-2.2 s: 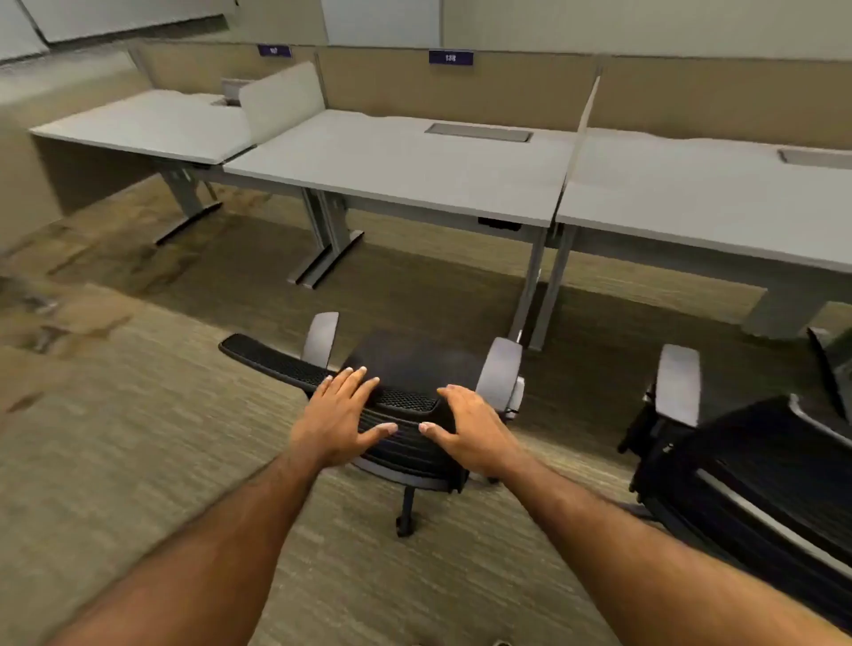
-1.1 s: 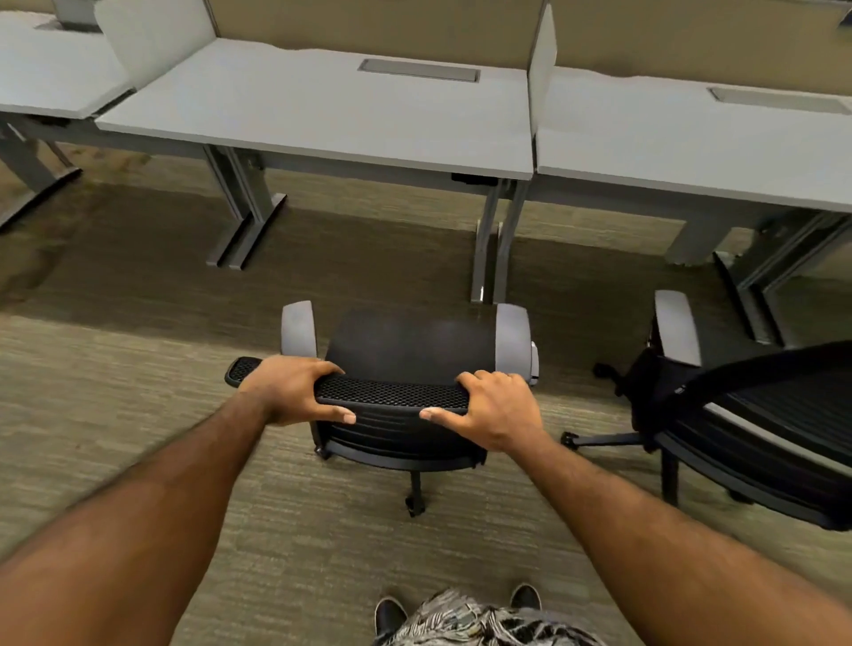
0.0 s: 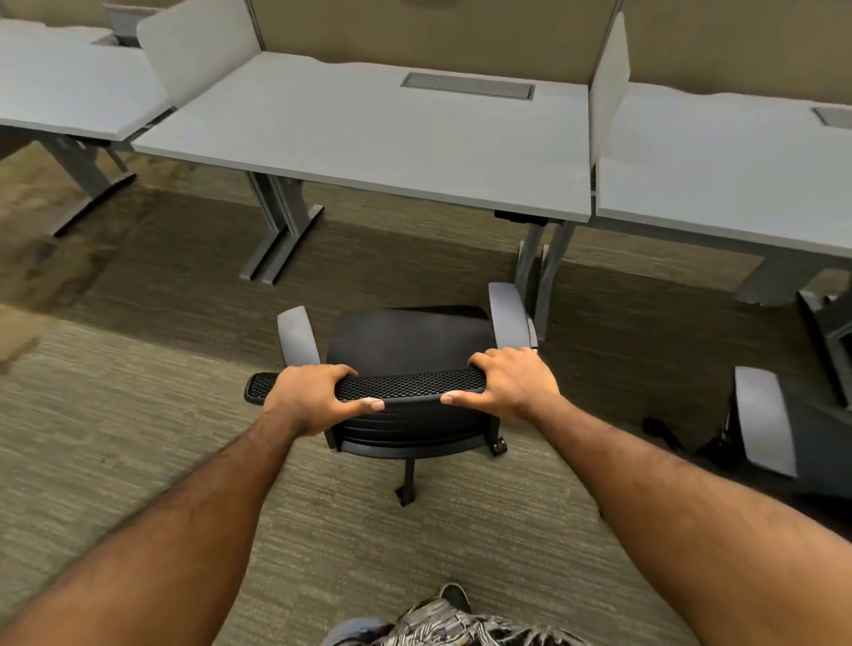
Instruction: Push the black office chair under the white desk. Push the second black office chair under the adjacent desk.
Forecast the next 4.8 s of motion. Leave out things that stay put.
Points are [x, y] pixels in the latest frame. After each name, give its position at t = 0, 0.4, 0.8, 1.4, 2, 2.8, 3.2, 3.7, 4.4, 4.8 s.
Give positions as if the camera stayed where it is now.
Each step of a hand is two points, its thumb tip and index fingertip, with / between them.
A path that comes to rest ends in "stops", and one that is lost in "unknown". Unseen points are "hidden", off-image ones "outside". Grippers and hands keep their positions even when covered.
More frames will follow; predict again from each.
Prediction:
black mesh-back office chair: [406, 393] [393, 365] [381, 332] [376, 300] [371, 290] [376, 280] [432, 280] stops
left hand: [381, 400]/[359, 373] [345, 329]/[332, 314] [307, 264]/[306, 256] [296, 201]/[301, 199] [295, 172]/[303, 172] [288, 157]/[297, 159] [336, 189]/[361, 162] [381, 285]/[437, 265] [545, 517]/[577, 497] outside
right hand: [441, 395]/[478, 373] [399, 327]/[434, 313] [355, 268]/[392, 261] [336, 205]/[372, 211] [333, 176]/[368, 186] [329, 171]/[360, 171] [354, 197]/[403, 181] [397, 303]/[460, 315] [556, 613]/outside outside

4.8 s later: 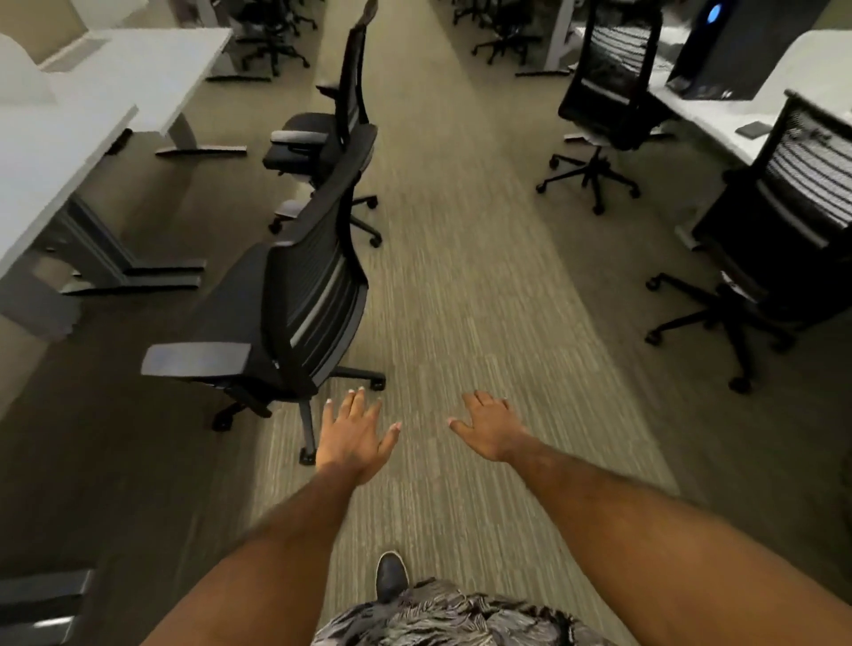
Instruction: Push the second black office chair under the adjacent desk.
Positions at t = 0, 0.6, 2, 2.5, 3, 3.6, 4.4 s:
black mesh-back office chair: [286, 306] [286, 306] [279, 289] [254, 296] [207, 289] [158, 278] [131, 276]
left hand: [392, 423]/[376, 397] [418, 175]/[384, 151] [324, 152]/[296, 193] [242, 165]/[237, 185] [199, 145]/[182, 178] [140, 136]/[110, 172] [97, 123]/[64, 161]
right hand: [448, 417]/[466, 391] [447, 200]/[457, 174] [308, 139]/[313, 148] [268, 130]/[270, 143] [207, 128]/[216, 143] [149, 128]/[150, 134] [100, 117]/[92, 127]

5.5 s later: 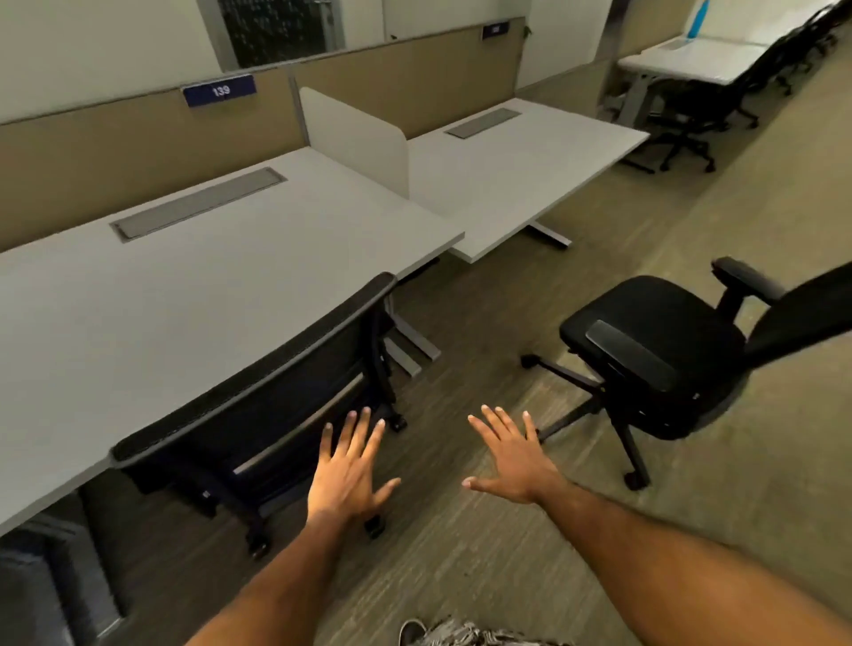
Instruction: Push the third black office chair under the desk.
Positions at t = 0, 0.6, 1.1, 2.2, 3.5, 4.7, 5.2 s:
black mesh-back office chair: [686, 353] [686, 353] [686, 353] [686, 353] [698, 326] [659, 272] [637, 249]
left hand: [404, 476]/[381, 417] [646, 527]/[637, 455] outside outside outside [829, 185]/[753, 201] [787, 156]/[727, 176]
right hand: [469, 479]/[482, 412] [698, 560]/[738, 515] outside outside outside [834, 169]/[809, 177] [794, 145]/[756, 148]

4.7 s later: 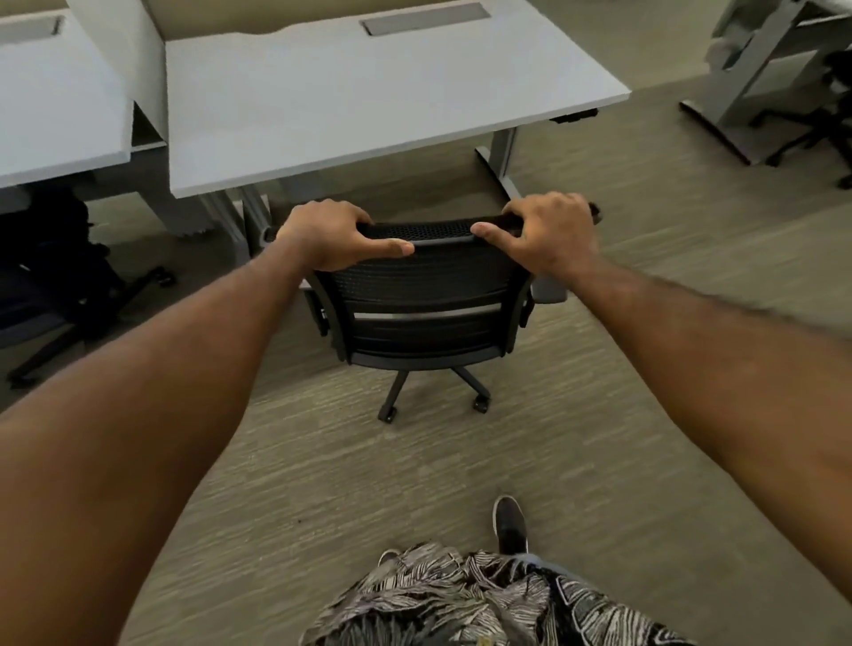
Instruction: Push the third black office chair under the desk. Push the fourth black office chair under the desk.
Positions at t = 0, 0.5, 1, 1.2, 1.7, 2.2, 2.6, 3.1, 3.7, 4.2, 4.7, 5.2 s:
black mesh-back office chair: [426, 293] [440, 253] [431, 206] [425, 199] [421, 193] [422, 177] [422, 177] [422, 177] [422, 177] hidden hidden hidden
left hand: [413, 247]/[369, 233] [474, 174]/[416, 181] [466, 106]/[418, 126] [455, 93]/[414, 108] [444, 78]/[412, 76] [453, 201]/[414, 168] [404, 285]/[342, 280] [291, 385]/[225, 404] [63, 519]/[7, 548] outside outside outside
right hand: [475, 224]/[513, 226] [519, 158]/[534, 149] [501, 91]/[520, 98] [491, 80]/[506, 87] [488, 61]/[496, 71] [480, 185]/[476, 146] [421, 256]/[398, 226] [309, 350]/[284, 314] [110, 423]/[78, 403] outside outside outside

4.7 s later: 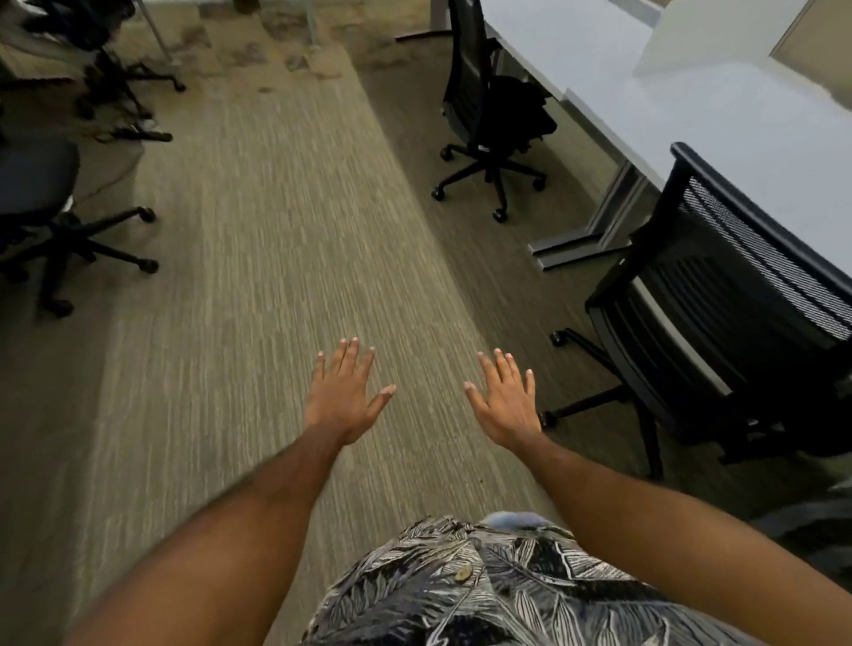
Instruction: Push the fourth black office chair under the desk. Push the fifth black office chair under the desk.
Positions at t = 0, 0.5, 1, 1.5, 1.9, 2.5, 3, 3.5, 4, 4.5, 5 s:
black mesh-back office chair: [493, 109] [493, 109] [493, 109] [493, 109] [493, 109] [493, 109] [493, 109] [469, 82] [461, 31] outside outside
left hand: [389, 377]/[365, 341] [404, 236]/[383, 221] [391, 149]/[378, 141] [383, 75]/[380, 71] [400, 42]/[399, 42] [421, 6]/outside outside outside outside outside [437, 35]/[469, 39]
right hand: [470, 378]/[484, 350] [457, 248]/[470, 234] [437, 176]/[451, 169] [420, 105]/[437, 103] [430, 73]/[446, 73] [441, 27]/[460, 29] outside outside/[471, 4] outside/[483, 1] outside [446, 50]/[463, 60]

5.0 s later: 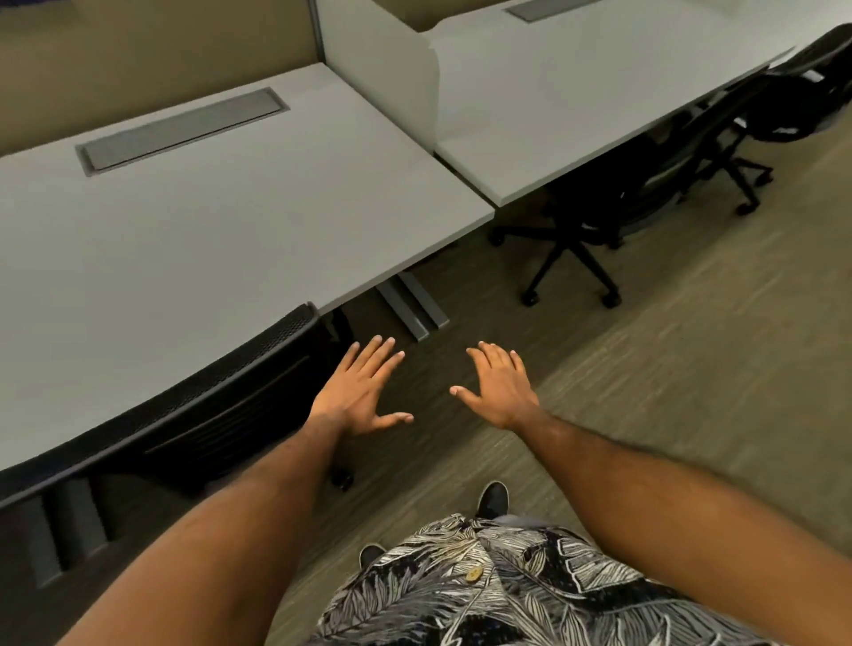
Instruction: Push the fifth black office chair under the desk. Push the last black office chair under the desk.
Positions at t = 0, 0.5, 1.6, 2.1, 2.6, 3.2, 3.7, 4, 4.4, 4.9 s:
black mesh-back office chair: [626, 180] [626, 180] [626, 180] [626, 180] [626, 180] [643, 175] [646, 160] [650, 150] stops
left hand: [422, 412]/[407, 346] [591, 330]/[582, 280] [747, 206]/[735, 177] outside/[839, 96] [845, 45]/[790, 48] [838, 44]/[774, 64] [809, 47]/[760, 61] [799, 67]/[796, 42] [798, 133]/[797, 103] outside
right hand: [459, 383]/[477, 344] [617, 334]/[636, 317] [760, 206]/[773, 201] [820, 149]/[829, 139] [844, 39]/[828, 38] [828, 42]/[805, 43] [803, 40]/[784, 39] [813, 53]/[809, 33] [835, 122]/[837, 107] outside

